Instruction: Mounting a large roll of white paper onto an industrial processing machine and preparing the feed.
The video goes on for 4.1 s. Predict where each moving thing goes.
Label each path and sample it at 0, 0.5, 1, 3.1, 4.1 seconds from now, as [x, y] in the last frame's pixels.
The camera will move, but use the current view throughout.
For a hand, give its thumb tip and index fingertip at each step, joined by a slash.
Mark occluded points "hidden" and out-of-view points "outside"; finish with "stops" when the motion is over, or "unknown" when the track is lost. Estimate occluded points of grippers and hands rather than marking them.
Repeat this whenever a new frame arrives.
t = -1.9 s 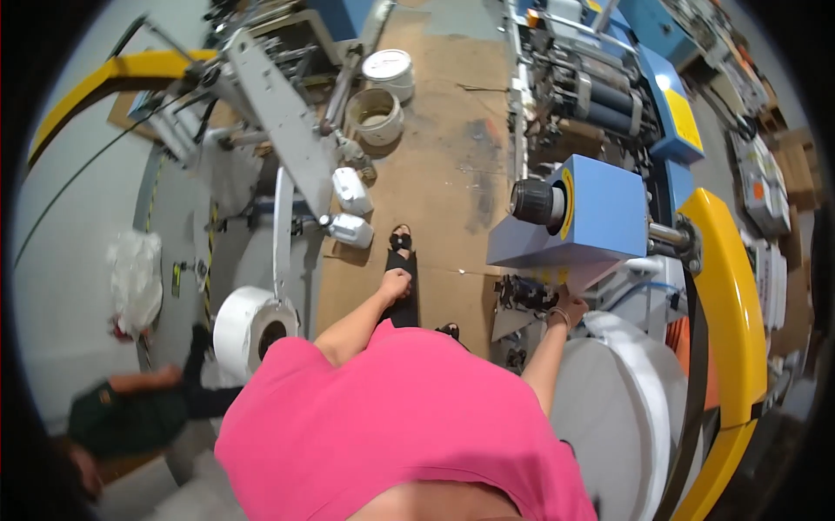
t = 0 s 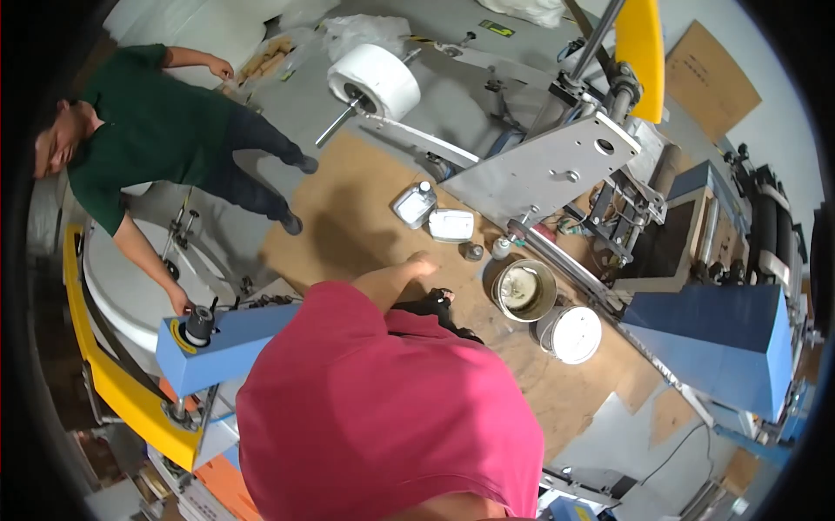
left hand: [432, 270]/[428, 272] [394, 298]/[395, 298] [382, 283]/[382, 285] [363, 332]/[366, 333] [436, 277]/[430, 283]
right hand: [505, 380]/[503, 382] [525, 352]/[528, 353] [451, 313]/[452, 310] [491, 312]/[492, 311] [453, 397]/[451, 396]

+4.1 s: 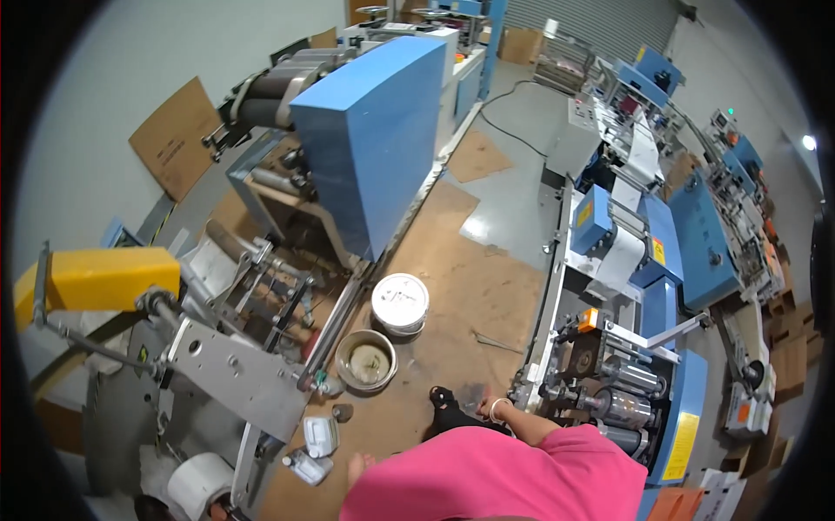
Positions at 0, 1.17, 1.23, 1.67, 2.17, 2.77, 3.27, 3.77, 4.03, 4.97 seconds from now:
left hand: [361, 455]/[369, 458] [413, 294]/[411, 301] [415, 283]/[413, 290] [460, 221]/[458, 227] [467, 171]/[465, 177] [471, 123]/[470, 124] [492, 95]/[492, 97] [490, 89]/[487, 94] [529, 53]/[525, 58] [474, 21]/[466, 17]
right hand: [476, 411]/[477, 411] [487, 333]/[486, 332] [486, 319]/[486, 318] [492, 243]/[497, 252] [526, 179]/[524, 177] [512, 111]/[512, 115] [526, 92]/[525, 93] [537, 61]/[536, 64] [546, 65]/[546, 67] [474, 21]/[473, 21]

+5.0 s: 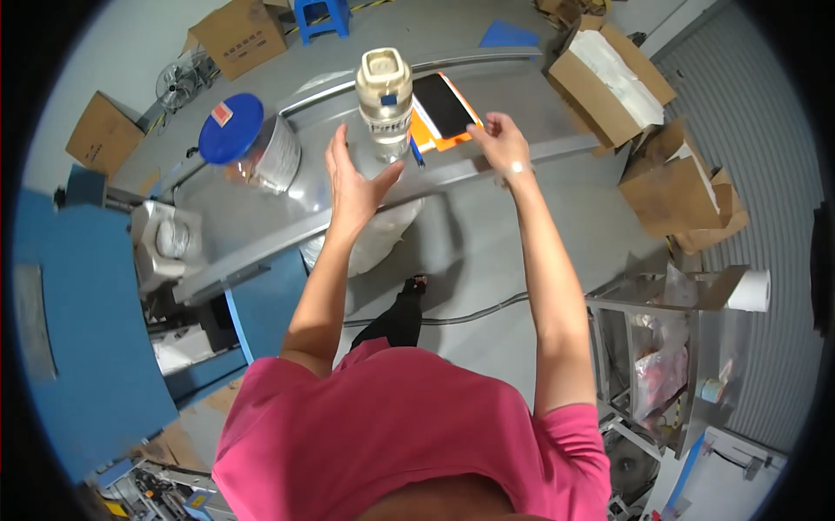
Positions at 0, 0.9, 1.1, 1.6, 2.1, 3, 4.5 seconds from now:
clear water bottle with cream lid: [385, 107] [347, 97] [347, 98] [343, 104] [350, 86] [640, 500] outside
black phone stacked on flat orange cartons: [440, 109] [440, 109] [432, 113] [424, 118] [503, 109] outside outside
blue pen: [415, 150] [403, 122] [452, 85] [450, 95] [502, 295] outside outside
left hand: [396, 168]/[344, 130] [371, 134]/[319, 109] [371, 136]/[316, 114] [367, 139]/[321, 117] [368, 104]/[341, 86] [617, 488]/[637, 475] outside
right hand: [470, 132]/[489, 122] [405, 131]/[412, 124] [446, 104]/[459, 100] [431, 118]/[446, 119] [496, 108]/[499, 96] outside outside

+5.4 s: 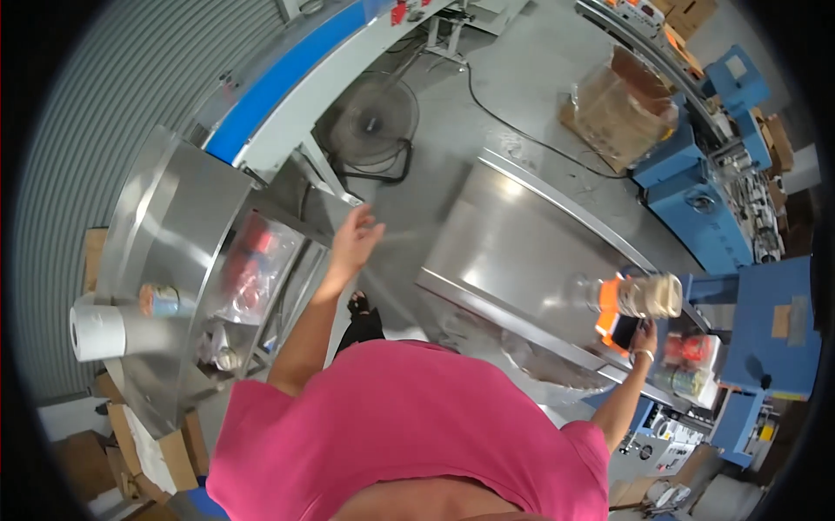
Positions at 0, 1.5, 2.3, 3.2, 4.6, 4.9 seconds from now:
left hand: [378, 230]/[364, 209] [449, 55]/[446, 51] [497, 10]/[493, 5] outside outside outside
right hand: [639, 330]/[650, 318] [514, 76]/[518, 72] outside [554, 18]/[556, 22] [604, 19]/[606, 24] outside/[603, 2]

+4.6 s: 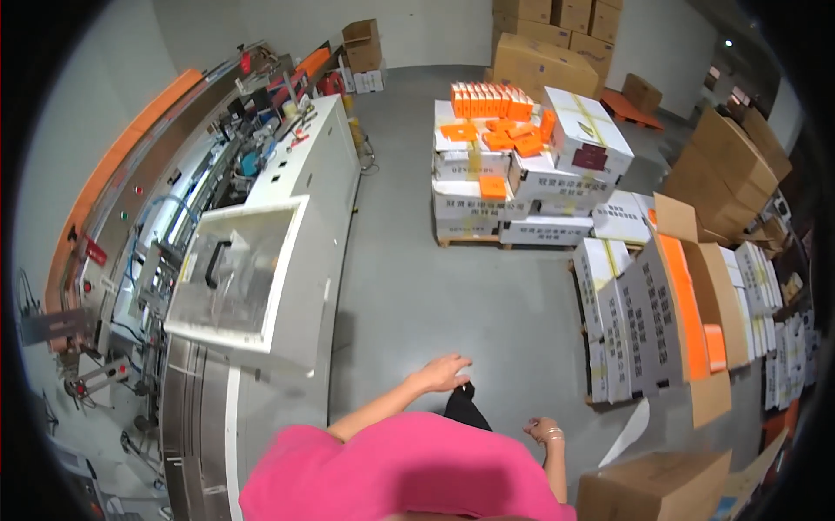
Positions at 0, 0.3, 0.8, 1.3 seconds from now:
left hand: [466, 379]/[470, 363] [442, 312]/[440, 300] [417, 222]/[410, 221] [437, 211]/[431, 210]
right hand: [523, 429]/[532, 421] [501, 294]/[508, 282] [479, 218]/[484, 226] [492, 215]/[493, 224]

